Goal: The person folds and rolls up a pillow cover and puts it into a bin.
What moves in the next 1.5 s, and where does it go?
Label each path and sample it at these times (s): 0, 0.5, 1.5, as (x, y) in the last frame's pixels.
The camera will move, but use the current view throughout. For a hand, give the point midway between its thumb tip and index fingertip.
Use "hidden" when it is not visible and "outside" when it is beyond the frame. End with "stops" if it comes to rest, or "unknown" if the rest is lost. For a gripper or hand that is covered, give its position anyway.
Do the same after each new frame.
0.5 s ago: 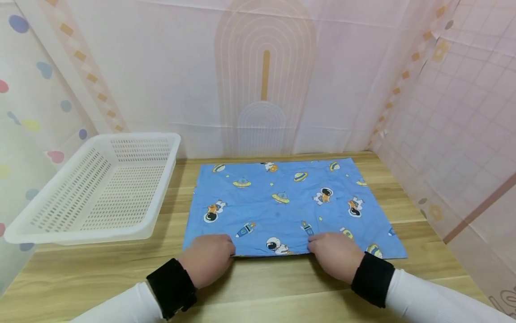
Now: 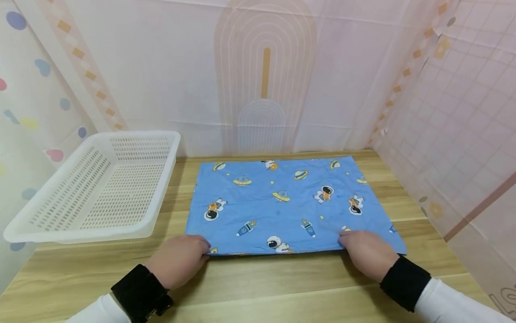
left hand: (194, 258) (184, 257) (172, 237)
right hand: (329, 242) (363, 233) (374, 214)

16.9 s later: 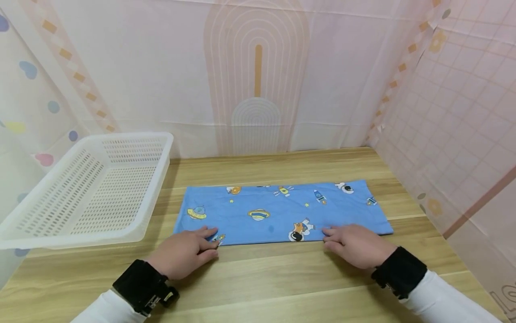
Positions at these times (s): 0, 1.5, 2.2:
left hand: (208, 248) (180, 243) unknown
right hand: (310, 240) (353, 237) unknown

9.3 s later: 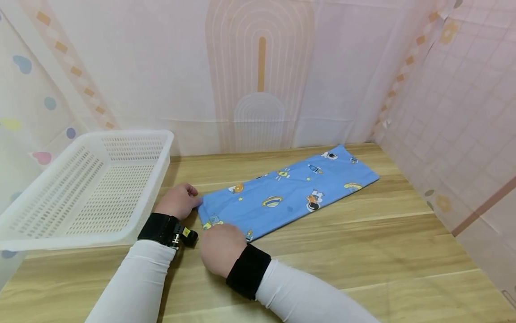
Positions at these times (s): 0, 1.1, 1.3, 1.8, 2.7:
right hand: (202, 250) (199, 244) (199, 243) (203, 235) (203, 231)

